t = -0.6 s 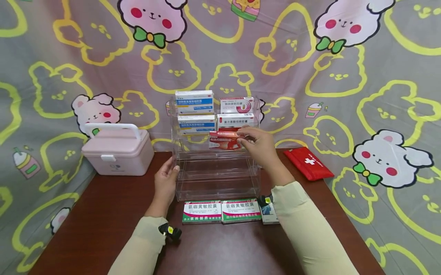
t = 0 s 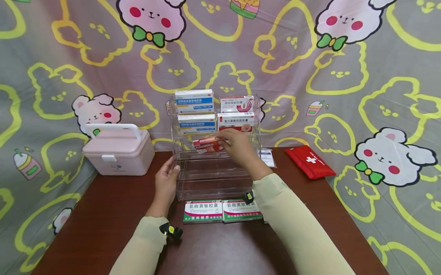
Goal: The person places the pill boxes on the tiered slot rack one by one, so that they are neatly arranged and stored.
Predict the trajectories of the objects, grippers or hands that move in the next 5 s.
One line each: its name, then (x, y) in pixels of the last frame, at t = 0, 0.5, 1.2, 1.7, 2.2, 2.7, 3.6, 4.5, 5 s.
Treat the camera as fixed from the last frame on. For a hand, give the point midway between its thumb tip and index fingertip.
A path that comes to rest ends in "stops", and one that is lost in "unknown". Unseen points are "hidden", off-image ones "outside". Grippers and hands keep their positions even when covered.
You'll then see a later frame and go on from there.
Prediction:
red-orange pill box: (208, 145) (199, 148) (196, 148) stops
white pill box with blue figure: (274, 212) (274, 212) (274, 212) (274, 212) (274, 212) (274, 212) (279, 206) (286, 191) (287, 190)
right hand: (216, 139) (208, 142) (205, 142) (205, 142) (228, 158) (280, 190) (288, 206) (298, 195) (300, 192)

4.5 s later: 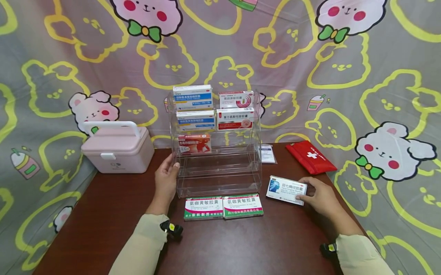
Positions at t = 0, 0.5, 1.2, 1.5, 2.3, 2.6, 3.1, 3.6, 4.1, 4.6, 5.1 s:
white pill box with blue figure: (287, 190) (288, 188) (291, 184) (297, 167) (254, 128) (238, 129) (233, 135) (232, 140) stops
right hand: (298, 191) (301, 189) (306, 181) (315, 164) (274, 129) (258, 126) (246, 127) (246, 132) (246, 136) (247, 137) (248, 141)

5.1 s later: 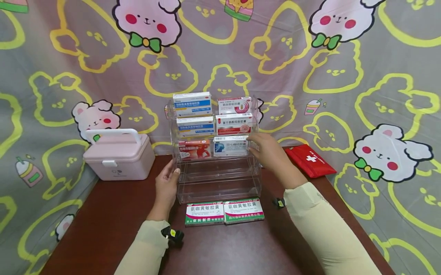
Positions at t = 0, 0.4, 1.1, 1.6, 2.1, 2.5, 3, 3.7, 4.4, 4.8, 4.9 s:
green, white and pink pill box: (244, 211) (244, 211) (244, 211) (243, 210) (244, 212) (246, 214) (248, 214) (251, 212) (248, 194) (237, 178) (233, 172)
right hand: (247, 145) (251, 185) (259, 210) (257, 210) (257, 211) (258, 214) (260, 213) (265, 207) (263, 190) (252, 175) (249, 171)

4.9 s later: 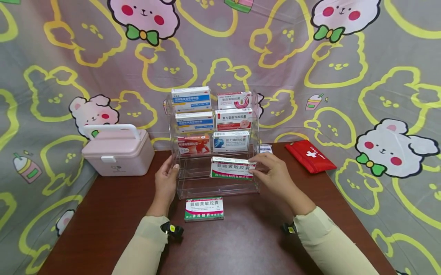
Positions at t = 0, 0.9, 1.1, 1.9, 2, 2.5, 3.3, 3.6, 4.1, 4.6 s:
green, white and pink pill box: (232, 168) (209, 158) (206, 161) (197, 165) stops
right hand: (249, 168) (223, 154) (219, 156) (210, 162) (210, 162) (212, 162) (220, 204) (220, 207) (219, 208) (217, 210)

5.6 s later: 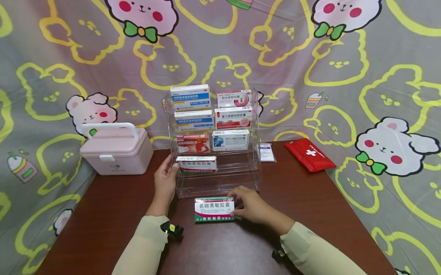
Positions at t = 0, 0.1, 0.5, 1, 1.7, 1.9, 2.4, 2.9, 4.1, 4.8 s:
green, white and pink pill box: (214, 210) (215, 210) (219, 208) (225, 198) (237, 148) (238, 150) (239, 151) (237, 156) (235, 161) (235, 160)
right hand: (229, 207) (229, 206) (234, 202) (241, 193) (256, 150) (255, 148) (255, 149) (252, 152) (249, 157) (250, 157)

